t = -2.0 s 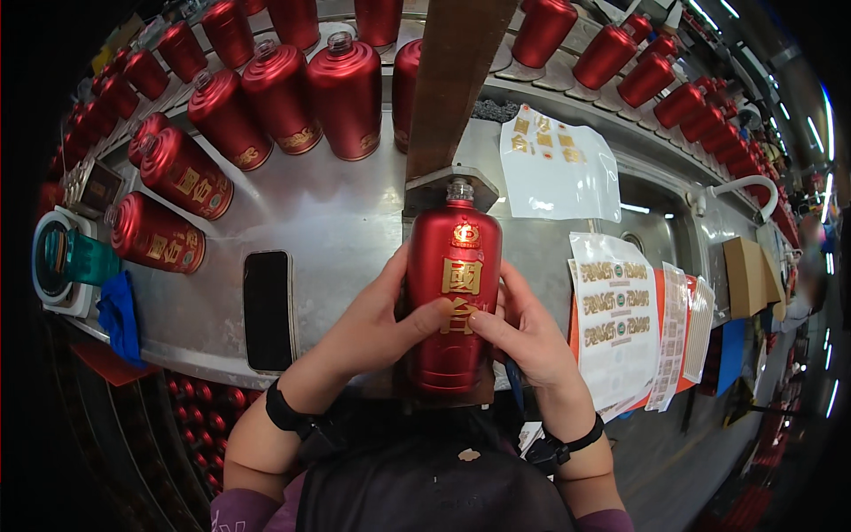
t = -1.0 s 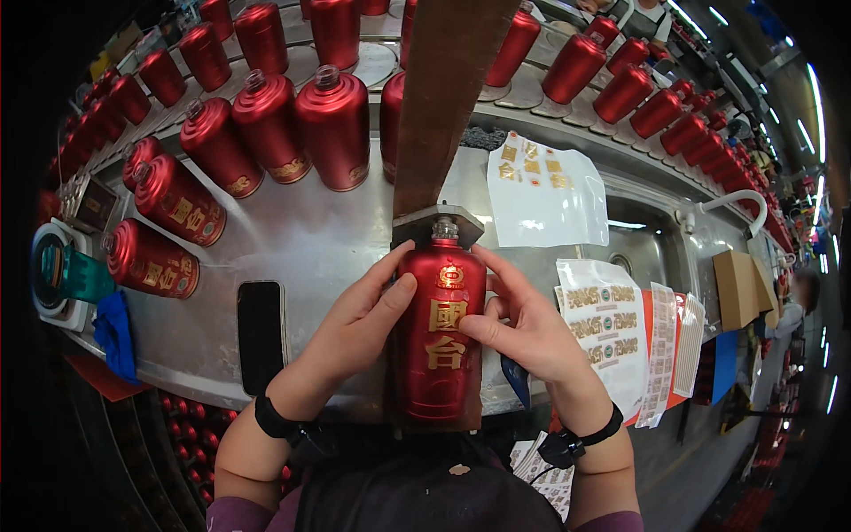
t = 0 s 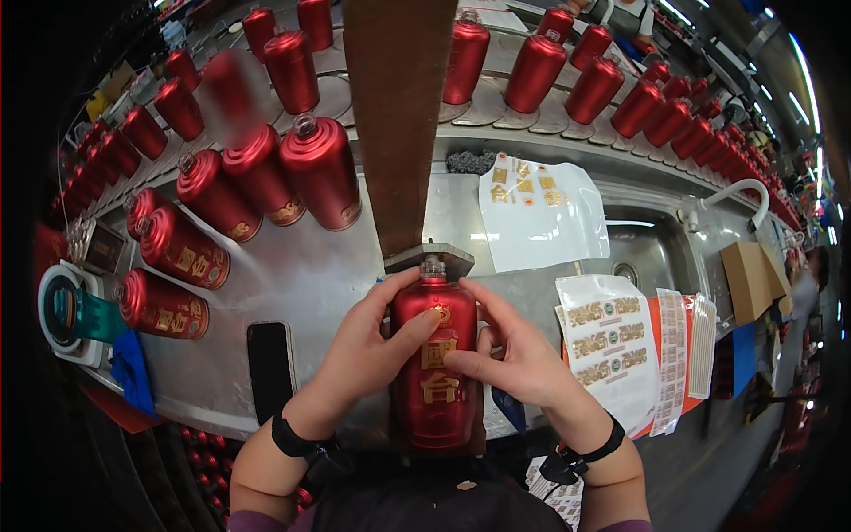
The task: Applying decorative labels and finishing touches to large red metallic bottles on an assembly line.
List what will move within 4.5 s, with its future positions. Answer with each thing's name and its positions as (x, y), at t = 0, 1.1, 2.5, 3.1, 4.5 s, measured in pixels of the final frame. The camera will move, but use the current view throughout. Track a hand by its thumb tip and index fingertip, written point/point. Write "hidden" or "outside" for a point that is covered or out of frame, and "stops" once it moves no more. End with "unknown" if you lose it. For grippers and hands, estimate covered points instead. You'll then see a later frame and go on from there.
red metallic bottle with gold characters: (433, 362) (430, 361) (437, 362) (433, 361) (412, 345)
dark blue plastic scraper: (509, 408) (505, 410) (466, 287) (456, 263) (421, 431)
left hand: (435, 317)/(421, 274) (405, 284)/(423, 270) (453, 327)/(436, 282) (447, 323)/(430, 278) (424, 440)/(373, 293)
right hand: (446, 362)/(464, 289) (438, 364)/(458, 288) (452, 302)/(453, 274) (443, 281)/(446, 254) (458, 417)/(423, 407)

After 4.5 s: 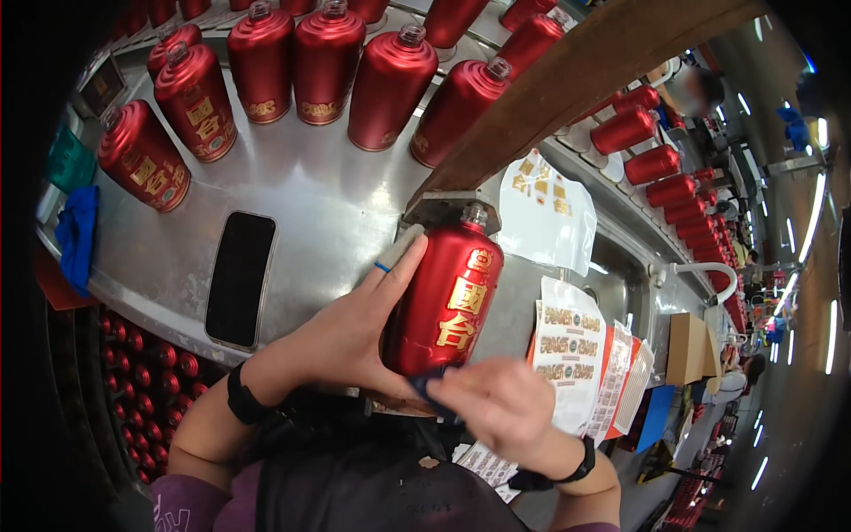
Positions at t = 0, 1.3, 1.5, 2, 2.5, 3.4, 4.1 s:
red metallic bottle with gold characters: (445, 303) (430, 302) (430, 294) (422, 306) (412, 292) (416, 289) (405, 281)
dark blue plastic scraper: (436, 391) (454, 333) (409, 398) (526, 232) (496, 294) (508, 273) hidden
left hand: (425, 399)/(419, 238) (409, 397)/(400, 236) (403, 393)/(398, 233) (401, 395)/(395, 233) (390, 390)/(384, 226) (400, 379)/(388, 222) (390, 379)/(373, 225)
right hand: (471, 384)/(450, 368) (466, 367)/(453, 336) (437, 394)/(425, 369) (496, 255)/(496, 233) (468, 317)/(477, 291) (495, 275)/(503, 256) (462, 274)/(460, 249)

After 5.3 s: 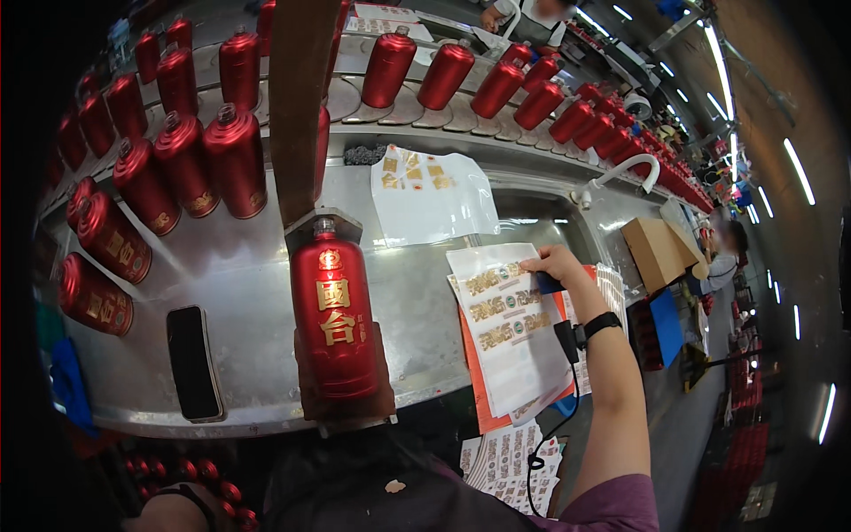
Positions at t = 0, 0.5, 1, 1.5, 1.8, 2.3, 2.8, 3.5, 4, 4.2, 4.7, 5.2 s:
dark blue plastic scraper: (547, 281) hidden hidden hidden hidden (434, 406) (425, 394) (414, 391) (412, 397) (413, 401) (407, 394) (400, 390)
gold patterned label strip with green emblem: (500, 275) (515, 272) (516, 272) (414, 365) (363, 410) (326, 369) (321, 358) (316, 357) (311, 354) (308, 354) (303, 353) (299, 350)
right hand: (520, 266)/(527, 266) (536, 261)/(544, 259) (534, 266)/(536, 262) (491, 387)/(485, 372) (464, 408)/(458, 395) (415, 362)/(411, 354) (405, 348)/(401, 339) (396, 344)/(392, 336) (387, 356)/(381, 342) (384, 362)/(378, 347) (381, 351)/(376, 342) (373, 344)/(370, 336)

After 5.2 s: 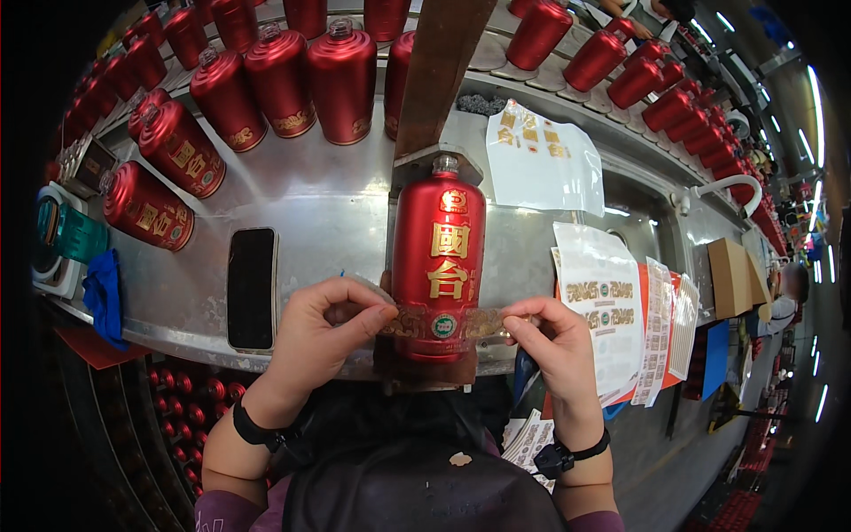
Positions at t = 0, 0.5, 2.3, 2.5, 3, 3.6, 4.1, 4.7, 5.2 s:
dark blue plastic scraper: (524, 374) (518, 370) (511, 365) (505, 362) (496, 362) (495, 357) (497, 357) (486, 375) (495, 363)
gold patterned label strip with green emblem: (444, 326) (440, 323) (429, 316) (428, 316) (432, 310) (424, 312) (426, 314) (440, 318) (449, 319)
left hand: (387, 312)/(386, 311) (385, 309)/(381, 308) (441, 345)/(379, 208) (425, 319)/(372, 216) (437, 309)/(384, 208) (430, 318)/(388, 214) (416, 288)/(386, 213) (416, 296)/(392, 222) (426, 312)/(396, 228)
right hand: (507, 322)/(503, 312) (502, 319)/(498, 310) (497, 312)/(494, 302) (490, 307)/(486, 298) (485, 304)/(479, 290) (484, 302)/(478, 287) (479, 304)/(496, 263) (455, 327)/(476, 256) (467, 313)/(480, 253)

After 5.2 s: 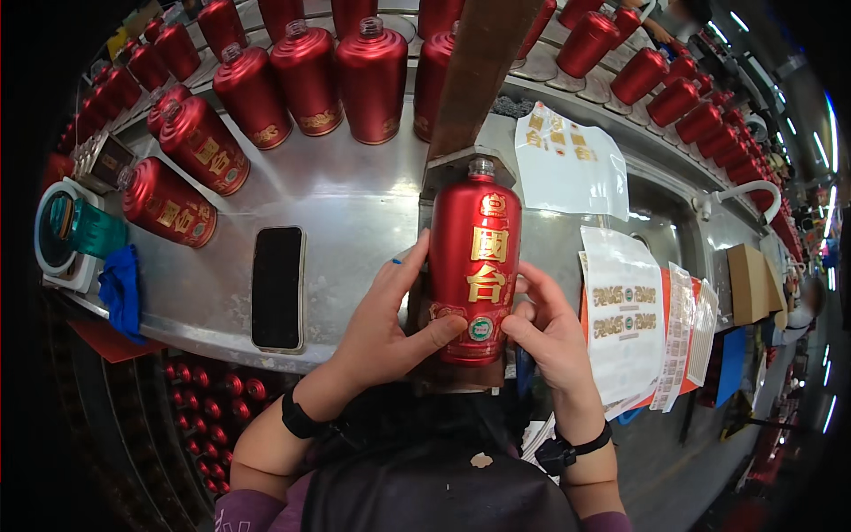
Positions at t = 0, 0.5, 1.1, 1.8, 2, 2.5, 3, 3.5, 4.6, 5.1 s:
red metallic bottle with gold characters: (475, 265) (474, 265) (469, 266) (463, 264) (457, 264) (455, 261) (446, 257) (453, 256) (466, 262) (472, 263)
dark blue plastic scraper: (524, 372) (522, 369) (521, 380) hidden hidden hidden (502, 317) (539, 303) (538, 295) (534, 369)
gold patterned label strip with green emblem: (480, 329) (480, 329) (469, 329) (448, 323) (444, 322) (442, 317) (424, 316) (439, 311) (449, 321) (475, 323)
left hand: (458, 321)/(427, 234) (459, 311)/(421, 234) (460, 346)/(421, 233) (448, 372)/(419, 239) (443, 368)/(412, 238) (437, 365)/(409, 235) (435, 357)/(405, 233) (435, 350)/(417, 233) (459, 351)/(432, 226) (446, 351)/(434, 244)
right hand: (497, 322)/(510, 261) (500, 315)/(510, 261) (488, 335)/(506, 263) (480, 333)/(508, 263) (474, 332)/(501, 259) (483, 315)/(497, 258) (508, 319)/(508, 286) (527, 303)/(528, 285) (528, 315)/(528, 289) (531, 389)/(524, 362)

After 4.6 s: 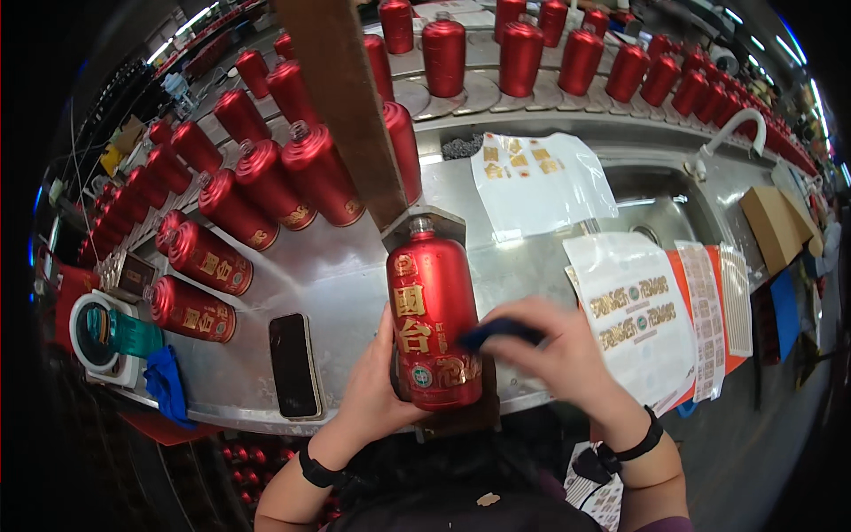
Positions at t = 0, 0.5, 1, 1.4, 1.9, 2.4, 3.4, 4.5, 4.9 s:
red metallic bottle with gold characters: (433, 318) (434, 318) (431, 320) (435, 316) (433, 317) (429, 320) (434, 315) (420, 317) (407, 319)
dark blue plastic scraper: (499, 334) (503, 407) (549, 365) (550, 362) (531, 375) (494, 388) (445, 368) (445, 370) (442, 377)
gold patterned label strip with green emblem: (429, 375) (449, 373) (449, 378) (453, 372) (454, 371) (445, 370) (444, 374) (421, 368) (407, 369)
left hand: (450, 401)/(391, 294) (436, 402)/(389, 311) (461, 416)/(383, 297) (444, 376)/(385, 289) (444, 369)/(387, 288) (469, 415)/(379, 296) (469, 412)/(389, 302) (435, 417)/(377, 304) (437, 417)/(367, 303)
right hand: (494, 355)/(485, 330) (509, 426)/(483, 402) (538, 375)/(544, 351) (541, 372)/(546, 350) (523, 383)/(528, 359) (493, 396)/(487, 372) (477, 392)/(431, 367) (471, 396)/(433, 382) (472, 384)/(434, 366)

